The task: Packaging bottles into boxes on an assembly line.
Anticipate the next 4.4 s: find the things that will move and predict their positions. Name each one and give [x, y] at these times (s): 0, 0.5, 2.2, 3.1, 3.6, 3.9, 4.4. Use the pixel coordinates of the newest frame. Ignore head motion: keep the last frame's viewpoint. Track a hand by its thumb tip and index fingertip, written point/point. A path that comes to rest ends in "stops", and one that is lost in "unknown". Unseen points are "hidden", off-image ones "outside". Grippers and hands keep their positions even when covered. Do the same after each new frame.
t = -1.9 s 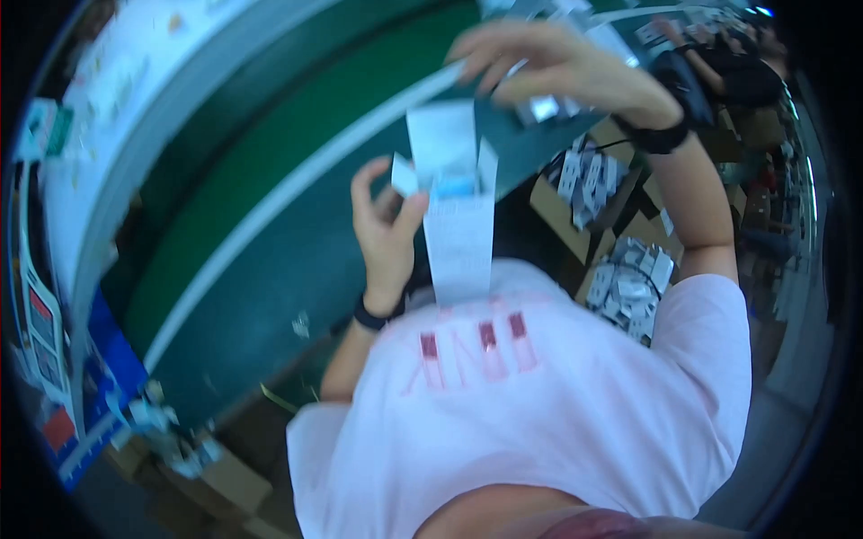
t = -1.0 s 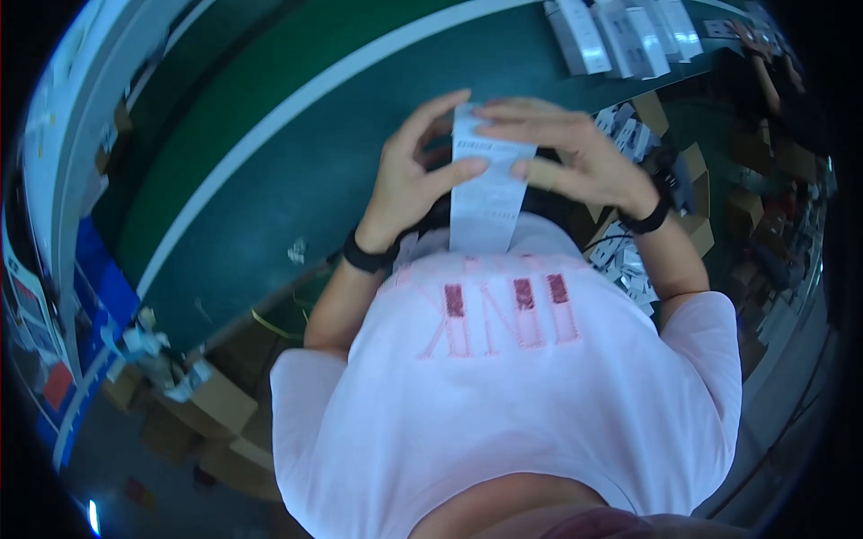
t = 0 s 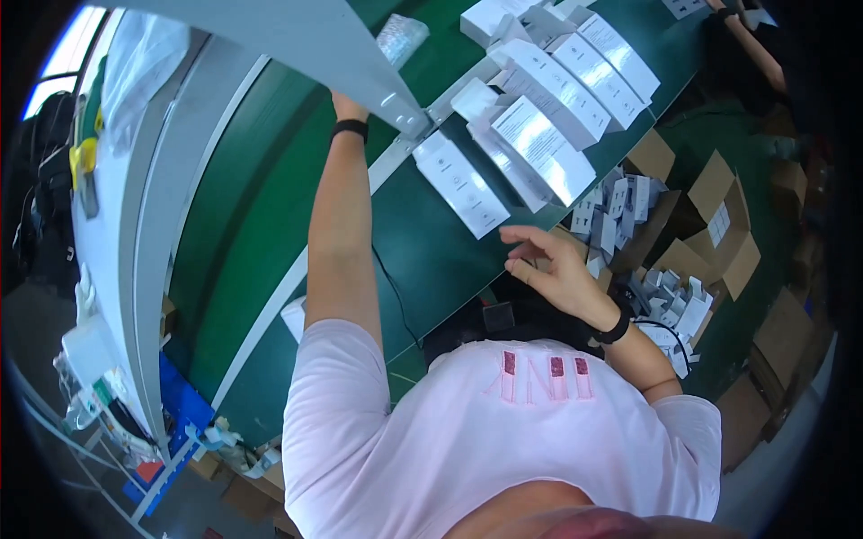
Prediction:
white product box: [461, 185] [461, 185] [419, 294] [396, 361] [393, 365] [353, 352] [390, 374]
bubble-wrapped blue handheld fan: [398, 40] [315, 297] [545, 256] [519, 198] [378, 342] [338, 321] hidden
small plastic accessory packet: hidden hidden hidden hidden hidden [470, 213] [320, 387]
left hand: [387, 81]/[369, 58] [356, 353]/[301, 315] [397, 266]/[427, 253] [335, 345]/[349, 299] [342, 347]/[365, 318] [296, 351]/[309, 313] [308, 364]/[334, 329]
right hand: [515, 266]/[508, 230] [328, 366]/[257, 341] [511, 235]/[508, 225] unknown

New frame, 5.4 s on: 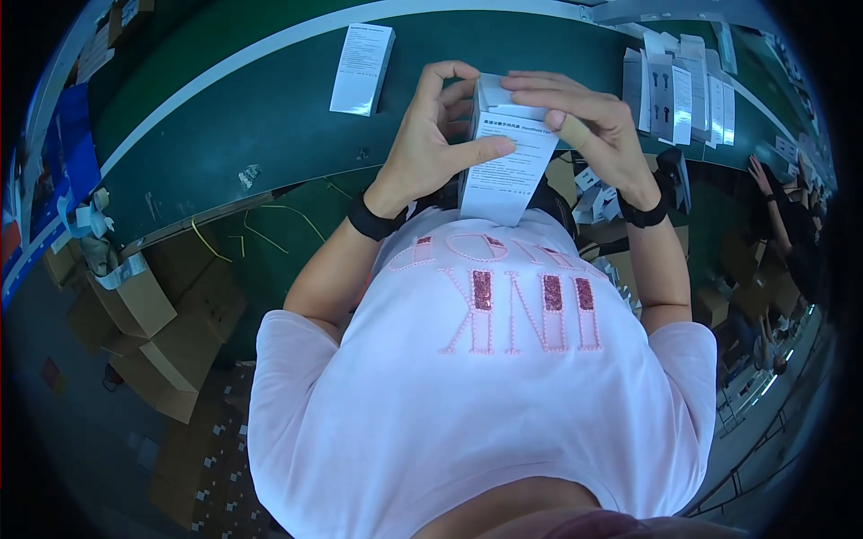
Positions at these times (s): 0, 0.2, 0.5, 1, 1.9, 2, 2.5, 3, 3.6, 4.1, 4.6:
white product box: [361, 69] [361, 69] [361, 69] [455, 80] [758, 131] [758, 131] hidden hidden hidden hidden hidden
white product box: [507, 155] [485, 155] [382, 76] [456, 91] [739, 134] hidden hidden hidden hidden hidden hidden
white product box: hidden hidden hidden outside outside outside outside [589, 104] stops
white product box: hidden hidden hidden [709, 2] [709, 2] [709, 2] [709, 2] [711, 68] [566, 88] [526, 40] [526, 40]
white product box: hidden hidden hidden hidden hidden hidden hidden [722, 5] outside outside [695, 137]
left hand: [506, 150]/[477, 77] [485, 143]/[458, 77] [369, 28]/[371, 14] [464, 65]/[468, 59] [738, 171]/[711, 131] [627, 81]/[595, 22] outside [583, 105]/[537, 76] [577, 92]/[536, 55] outside outside
right hand: [544, 117]/[515, 99] [499, 141]/[472, 104] [414, 57]/[454, 41] [482, 124]/[495, 61] [748, 103]/[765, 104] [733, 50]/[747, 33] outside [739, 48]/[728, 33] [751, 117]/[762, 96] outside [726, 130]/[714, 100]

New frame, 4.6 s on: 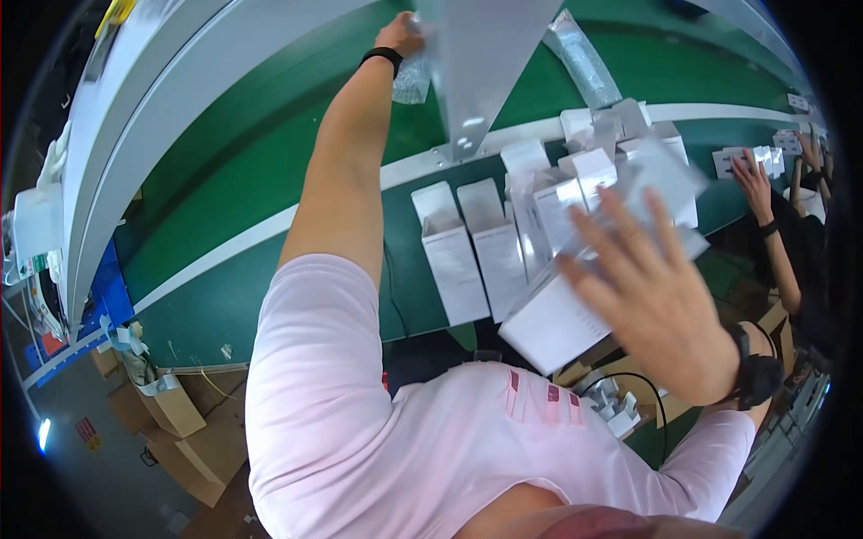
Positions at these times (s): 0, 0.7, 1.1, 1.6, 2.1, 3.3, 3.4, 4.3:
white product box: [580, 299] [559, 227] stops
bubble-wrapped blue handheld fan: [411, 70] [294, 214] [217, 254] [214, 274] [296, 252] hidden hidden hidden
bubble-wrapped blue handheld fan: [583, 61] hidden hidden hidden hidden hidden hidden [344, 380]
left hand: [417, 26]/[403, 13] [222, 225]/[241, 213] [176, 280]/[184, 259] [217, 292]/[226, 288] [258, 281]/[272, 258] [365, 142]/[380, 104] [380, 261]/[414, 201] [347, 412]/[353, 372]
right hand: [609, 288]/[572, 253] [232, 304]/[212, 288] [172, 321]/[162, 310] [168, 341]/[161, 332] [236, 336]/[191, 289] [581, 57]/[597, 51] [611, 76]/[636, 83] [341, 474]/[279, 473]

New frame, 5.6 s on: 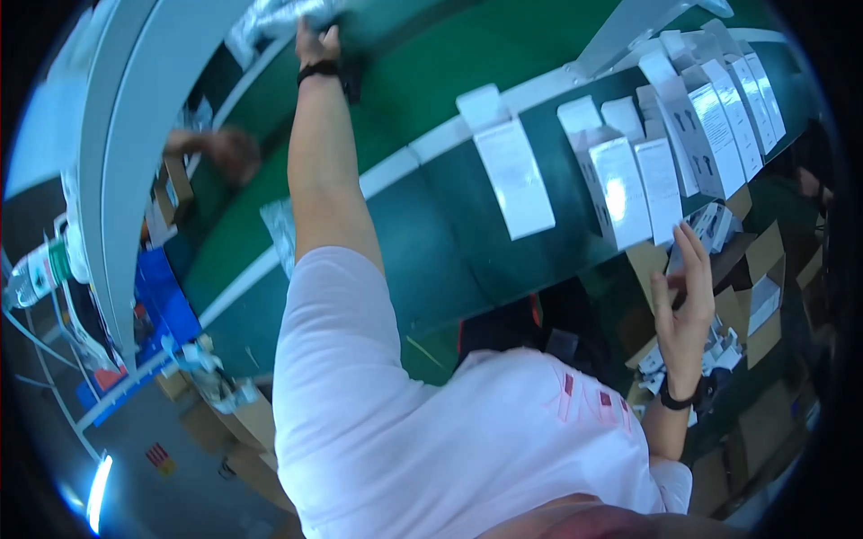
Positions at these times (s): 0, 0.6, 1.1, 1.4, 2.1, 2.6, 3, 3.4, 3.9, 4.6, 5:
white product box: [512, 175] [512, 175] [512, 175] [512, 175] [548, 194] [489, 232] [476, 269] [489, 337] [466, 424] [396, 337] [427, 418]
bubble-wrapped blue handheld fan: [279, 232] [310, 221] [397, 416] [524, 371] [614, 366] [648, 339] [686, 325] [668, 260] [333, 535] [334, 347] [345, 395]
small plastic accessory packet: hidden hidden hidden hidden hidden hidden hidden hidden hidden [549, 208] [458, 345]
left hand: [345, 13]/[353, 11] [349, 220]/[331, 212] [427, 336]/[471, 308] [475, 338]/[529, 329] [564, 151]/[540, 140] [511, 206]/[564, 240] [522, 239]/[582, 267] [487, 230]/[519, 234] [463, 311]/[494, 253] [354, 273]/[376, 237] [420, 315]/[471, 270]
right hand: [668, 277]/[684, 237] [480, 279]/[460, 187] [462, 380]/[410, 383] [567, 382]/[651, 276] [612, 312]/[586, 275] [683, 227]/[663, 223] [760, 192]/[739, 181] [791, 137]/[764, 101] [503, 398]/[456, 335] [555, 204]/[569, 183] [511, 336]/[475, 307]

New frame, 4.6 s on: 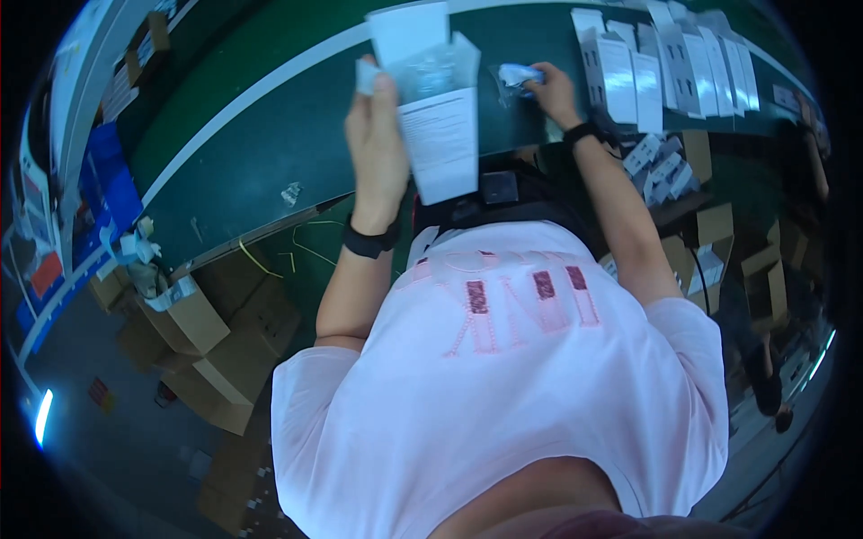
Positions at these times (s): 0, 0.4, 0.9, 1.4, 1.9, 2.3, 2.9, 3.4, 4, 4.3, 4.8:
white product box: [434, 132] [520, 171] [528, 171] [556, 168] [573, 182] [568, 172] [571, 171] [576, 164] [422, 93] [345, 119] [345, 119]
bubble-wrapped blue handheld fan: [429, 74] [467, 80] [519, 93] [573, 111] [588, 126] [578, 122] hidden hidden hidden hidden hidden
small plastic accessory packet: [518, 80] [532, 104] [541, 124] hidden hidden hidden hidden hidden hidden hidden hidden
left hand: [371, 82]/[380, 63] [495, 73]/[512, 65] [524, 102]/[516, 71] [539, 149]/[539, 72] [558, 168]/[576, 77] [549, 173]/[546, 56] [559, 154]/[557, 73] [562, 155]/[567, 88] [389, 73]/[384, 50] [338, 107]/[312, 94] [563, 77]/outside
right hand: [525, 75]/[536, 61] [590, 84]/[560, 56] [575, 180]/[556, 149] [606, 125]/[572, 74] [600, 128]/[590, 87] [593, 77]/[571, 67] [625, 112]/[602, 64] [621, 133]/[592, 88] [524, 2]/outside outside [543, 41]/outside

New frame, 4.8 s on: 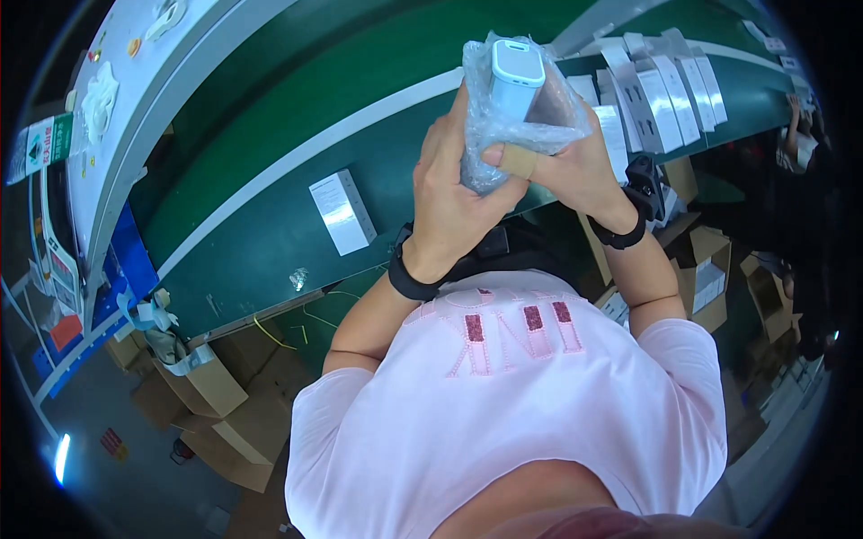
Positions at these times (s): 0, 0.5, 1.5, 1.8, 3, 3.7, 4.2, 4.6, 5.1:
white product box: hidden hidden [560, 127] [533, 152] [530, 299] [380, 245] [456, 286] [492, 282] [487, 275]
bubble-wrapped blue handheld fan: [515, 110] [604, 206] [665, 194] [660, 184] [598, 181] [334, 244] [424, 250] [487, 254] hidden
small plastic accessory packet: hidden hidden hidden hidden [495, 140] [493, 93] [474, 203] hidden hidden
left hand: [519, 175]/[470, 84] [558, 270]/[556, 161] [508, 91]/[507, 109] [495, 124]/[511, 136] [506, 216]/[507, 210] [333, 215]/[353, 184] [426, 178]/[474, 174] [503, 254]/[462, 167] [497, 244]/[486, 186]
right hand: [491, 157]/[495, 70] [603, 266]/[622, 253] [650, 155]/[641, 153] [570, 167]/[544, 151] [662, 68]/[648, 99] [492, 92]/[507, 77] [500, 184]/[484, 167] [575, 196]/[536, 168] [527, 215]/[500, 189]

